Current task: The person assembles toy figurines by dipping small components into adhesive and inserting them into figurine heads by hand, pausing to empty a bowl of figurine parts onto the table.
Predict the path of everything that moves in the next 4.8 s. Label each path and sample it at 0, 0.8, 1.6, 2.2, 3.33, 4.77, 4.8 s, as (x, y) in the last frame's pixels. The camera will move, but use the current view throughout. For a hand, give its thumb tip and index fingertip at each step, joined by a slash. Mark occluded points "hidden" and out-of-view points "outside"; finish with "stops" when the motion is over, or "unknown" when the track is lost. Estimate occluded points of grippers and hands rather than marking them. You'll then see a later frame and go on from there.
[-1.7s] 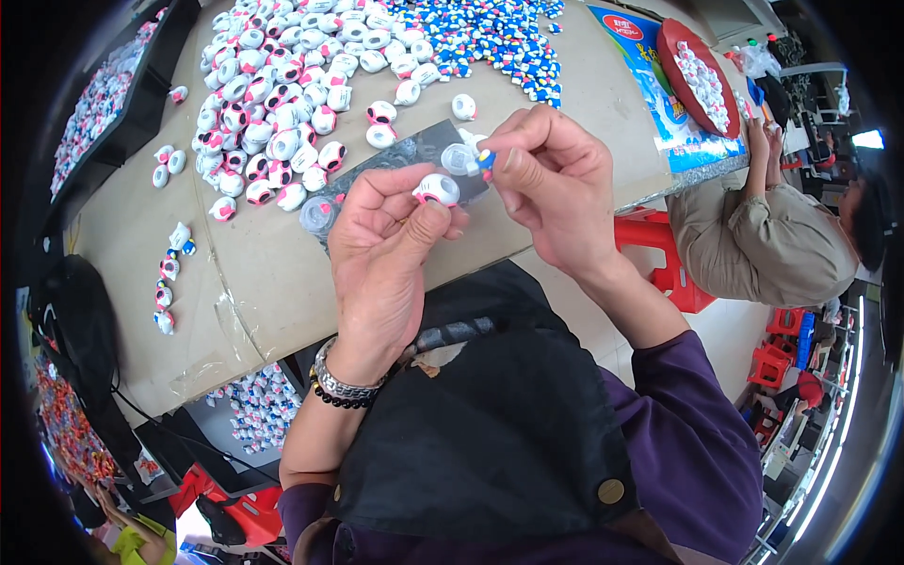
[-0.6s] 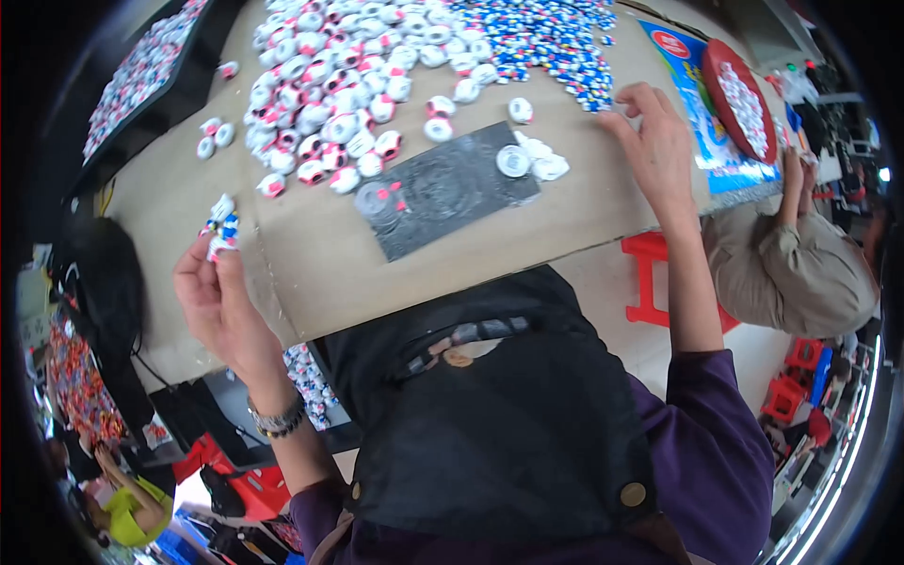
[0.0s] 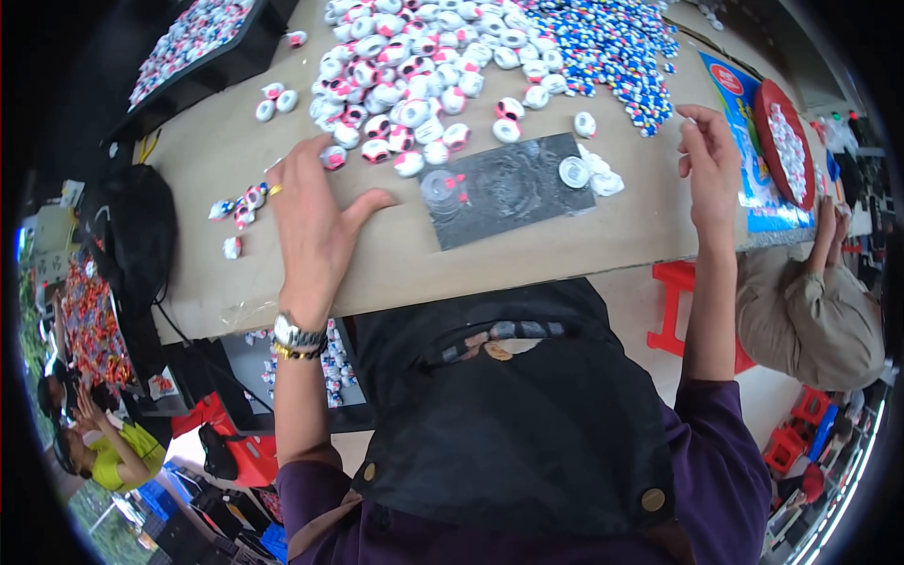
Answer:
white and pink figurine head: hidden hidden (470, 223) (470, 241) (536, 214) (257, 211) (258, 209)
small blue figurine body: (688, 121) (621, 129) (630, 149) (600, 156) (597, 159) (261, 198) (262, 196)
left hand: (380, 189)/(330, 140) (383, 180)/(365, 163) (429, 207)/(497, 187) (432, 220)/(487, 209) (529, 217)/(541, 194) (262, 219)/(242, 207) (262, 218)/(242, 207)
right hand: (684, 122)/(681, 110) (632, 135)/(619, 116) (646, 142)/(633, 134) (601, 157)/(596, 147) (595, 167)/(596, 162) (642, 130)/(660, 128) (644, 132)/(661, 129)

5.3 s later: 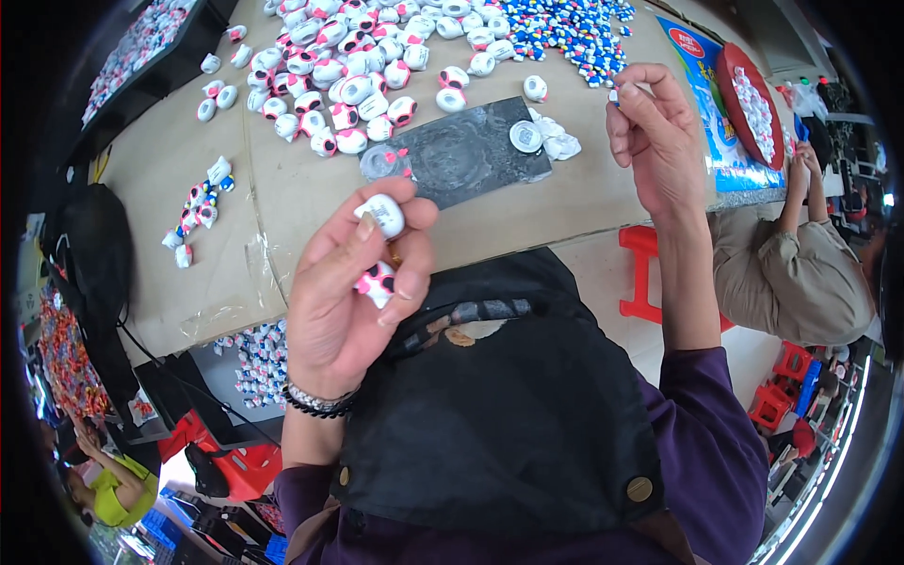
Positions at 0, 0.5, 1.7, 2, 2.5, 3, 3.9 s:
white and pink figurine head: (381, 216) (424, 224) (484, 171) (490, 181) (479, 213) (206, 238) (214, 233)
small blue figurine body: (614, 96) (563, 117) (543, 142) (518, 171) (507, 206) (210, 224) (226, 215)
white and pink figurine head: (376, 282) (405, 287) (471, 242) hidden hidden hidden (402, 223)
small blue figurine body: hidden hidden hidden hidden hidden (591, 79) (605, 107)
left hand: (364, 223)/(408, 184) (390, 212)/(444, 183) (476, 164)/(499, 166) (495, 180)/(492, 178) (503, 232)/(479, 206) (214, 236)/(207, 231) (369, 242)/(403, 192)
right hand: (627, 90)/(610, 79) (567, 121)/(560, 105) (552, 138)/(544, 134) (527, 173)/(522, 162) (505, 215)/(516, 199) (586, 87)/(600, 78) (613, 109)/(607, 93)

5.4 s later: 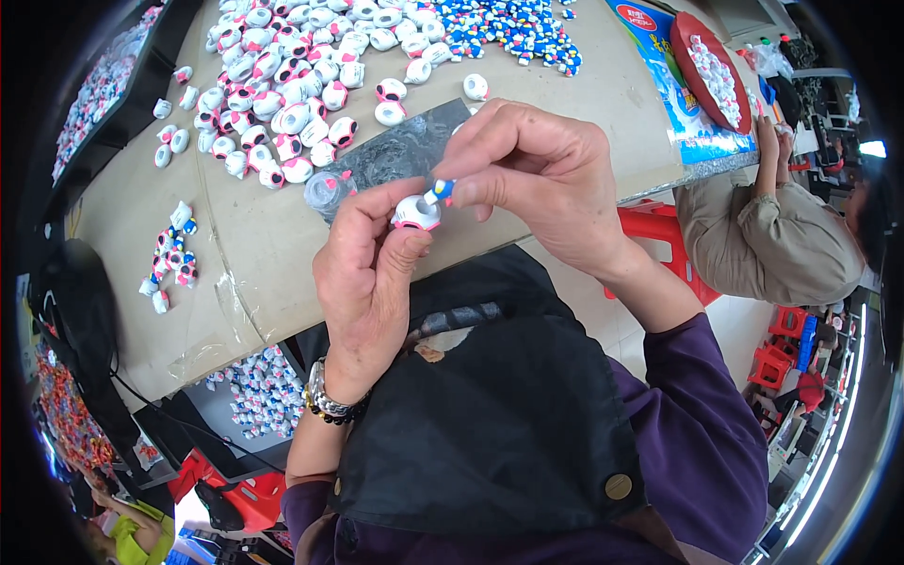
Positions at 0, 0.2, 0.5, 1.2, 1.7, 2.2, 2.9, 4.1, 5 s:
white and pink figurine head: (417, 213) (414, 216) (415, 227) (153, 278) hidden hidden hidden hidden hidden
small blue figurine body: (441, 191) (435, 205) (431, 218) (154, 264) hidden hidden hidden hidden hidden
white and pink figurine head: hidden hidden hidden hidden hidden hidden (234, 203) (398, 224) (430, 194)
small blue figurine body: hidden hidden hidden hidden (528, 43) (534, 67) (520, 88) (473, 137) (456, 183)
white and pink figurine head: hidden hidden hidden hidden hidden hidden (239, 254) (392, 274) hidden
white and pink figurine head: hidden hidden hidden hidden hidden hidden (243, 299) (385, 315) hidden
left hand: (424, 224)/(410, 192) (423, 225)/(407, 191) (433, 233)/(416, 199) (160, 283)/(149, 278) (297, 198)/(241, 154) (288, 190)/(263, 163) (210, 219)/(235, 160) (371, 212)/(409, 199) (441, 204)/(429, 181)
right hand: (453, 181)/(448, 171) (447, 199)/(449, 187) (441, 216)/(447, 205) (522, 59)/(524, 50) (522, 53)/(534, 40) (537, 74)/(519, 52) (529, 83)/(505, 69) (500, 137)/(503, 134) (469, 184)/(465, 170)

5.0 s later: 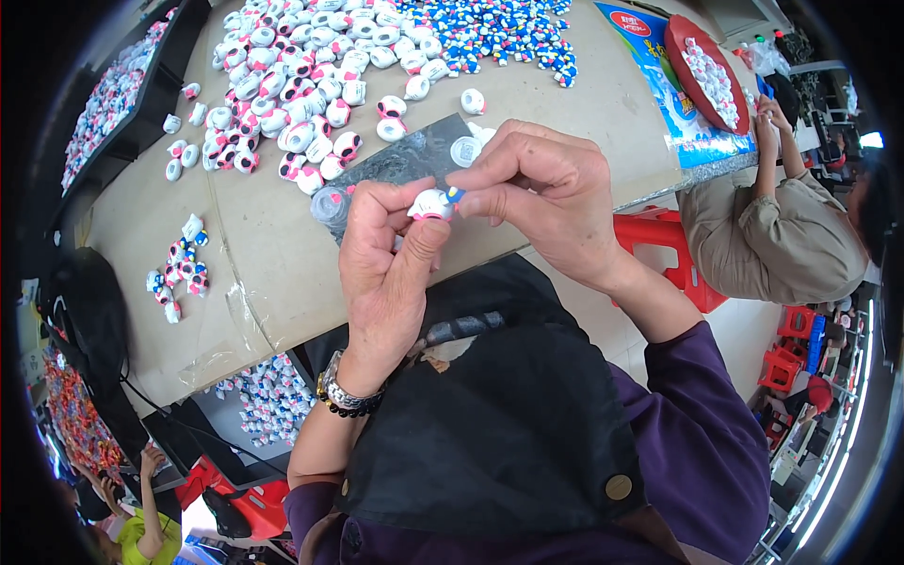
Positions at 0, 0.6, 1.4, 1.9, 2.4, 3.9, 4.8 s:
white and pink figurine head: (429, 206) (318, 255) (169, 313) (174, 319) stops
small blue figurine body: (453, 195) (347, 241) hidden hidden hidden hidden hidden
translucent glue bottle: hidden outside outside outside (532, 127) outside hidden
left hand: (439, 216)/(428, 194) (333, 267)/(308, 236) (175, 316)/(168, 317) (141, 334)/(148, 320) (137, 337)/(144, 323) (123, 354)/(120, 333) (150, 323)/(181, 292)
right hand: (466, 196)/(462, 182) (375, 205)/(334, 150) outside (491, 10)/outside (541, 137)/(519, 112) outside outside

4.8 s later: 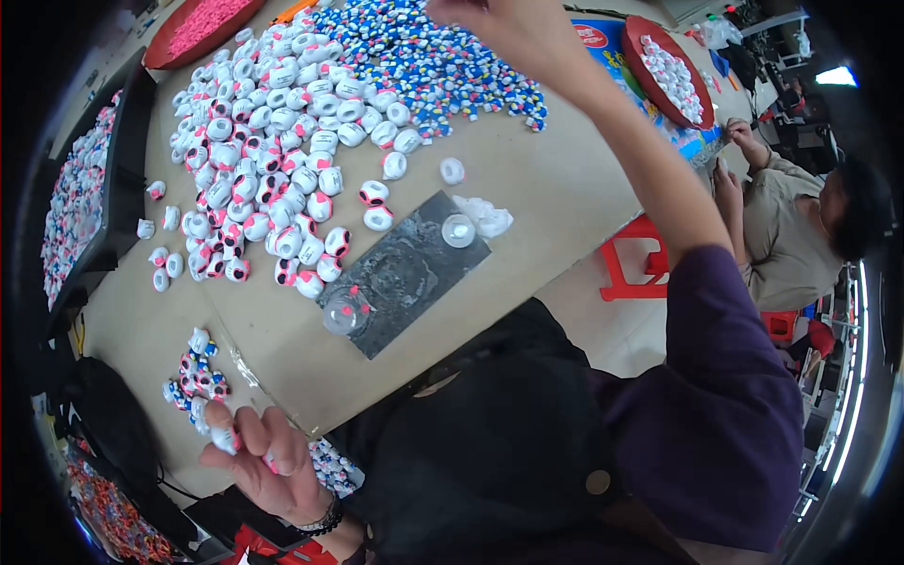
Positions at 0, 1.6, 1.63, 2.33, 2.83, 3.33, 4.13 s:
white and pink figurine head: (223, 439) (402, 346) (403, 339) (434, 335) (440, 293) (455, 287) (300, 366)
white and pink figurine head: (273, 460) (419, 413) (418, 409) (438, 398) (447, 368) hidden hidden
small blue figurine body: hidden (522, 149) (525, 148) (477, 224) (481, 209) (476, 266) (312, 347)
left hand: (197, 453)/(219, 418) (380, 339)/(435, 310) (373, 335)/(434, 306) (412, 343)/(440, 304) (426, 298)/(447, 269) (459, 297)/(453, 265) (308, 372)/(295, 352)
right hand: (449, 0)/outside (533, 149)/(517, 134) (533, 149)/(517, 134) (488, 219)/(483, 208) (490, 210)/(484, 196) (487, 268)/(480, 254) (498, 165)/(480, 156)

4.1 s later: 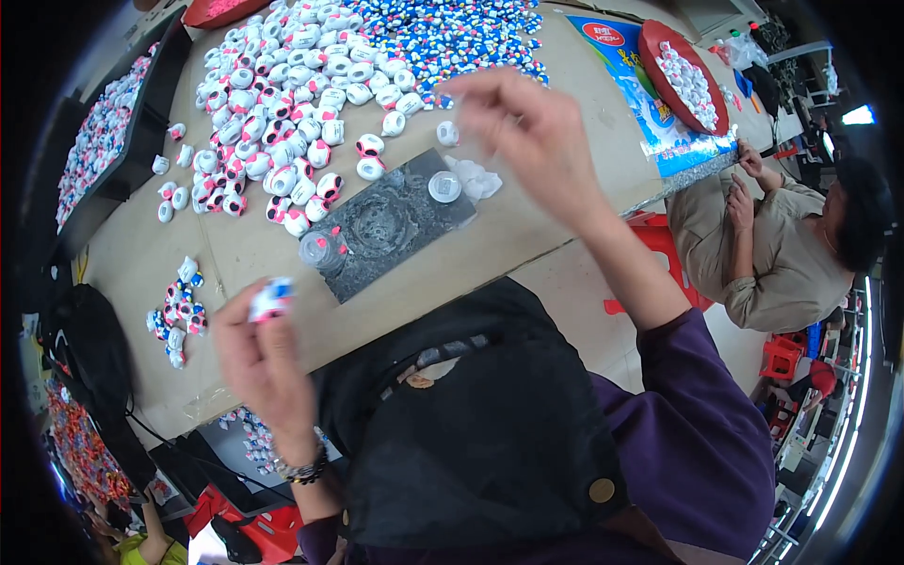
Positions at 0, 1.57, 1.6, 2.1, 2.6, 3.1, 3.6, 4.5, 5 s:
white and pink figurine head: hidden (351, 289) (350, 289) (379, 297) (400, 261) (413, 234) (419, 263) hidden hidden
small blue figurine body: hidden (483, 142) (481, 146) (447, 183) (446, 185) (441, 210) (431, 253) hidden hidden
left hand: (273, 311)/(265, 292) (305, 288)/(355, 253) (307, 288)/(355, 255) (337, 289)/(380, 258) (385, 266)/(409, 235) (421, 244)/(406, 213) (424, 267)/(406, 248) (196, 289)/(162, 264) (278, 224)/(340, 178)
right hand: (465, 120)/(449, 113) (488, 143)/(469, 132) (485, 149)/(468, 137) (467, 178)/(452, 169) (466, 179)/(457, 172) (451, 203)/(444, 192) (442, 254)/(438, 250) (536, 95)/(545, 80) (554, 91)/(548, 78)

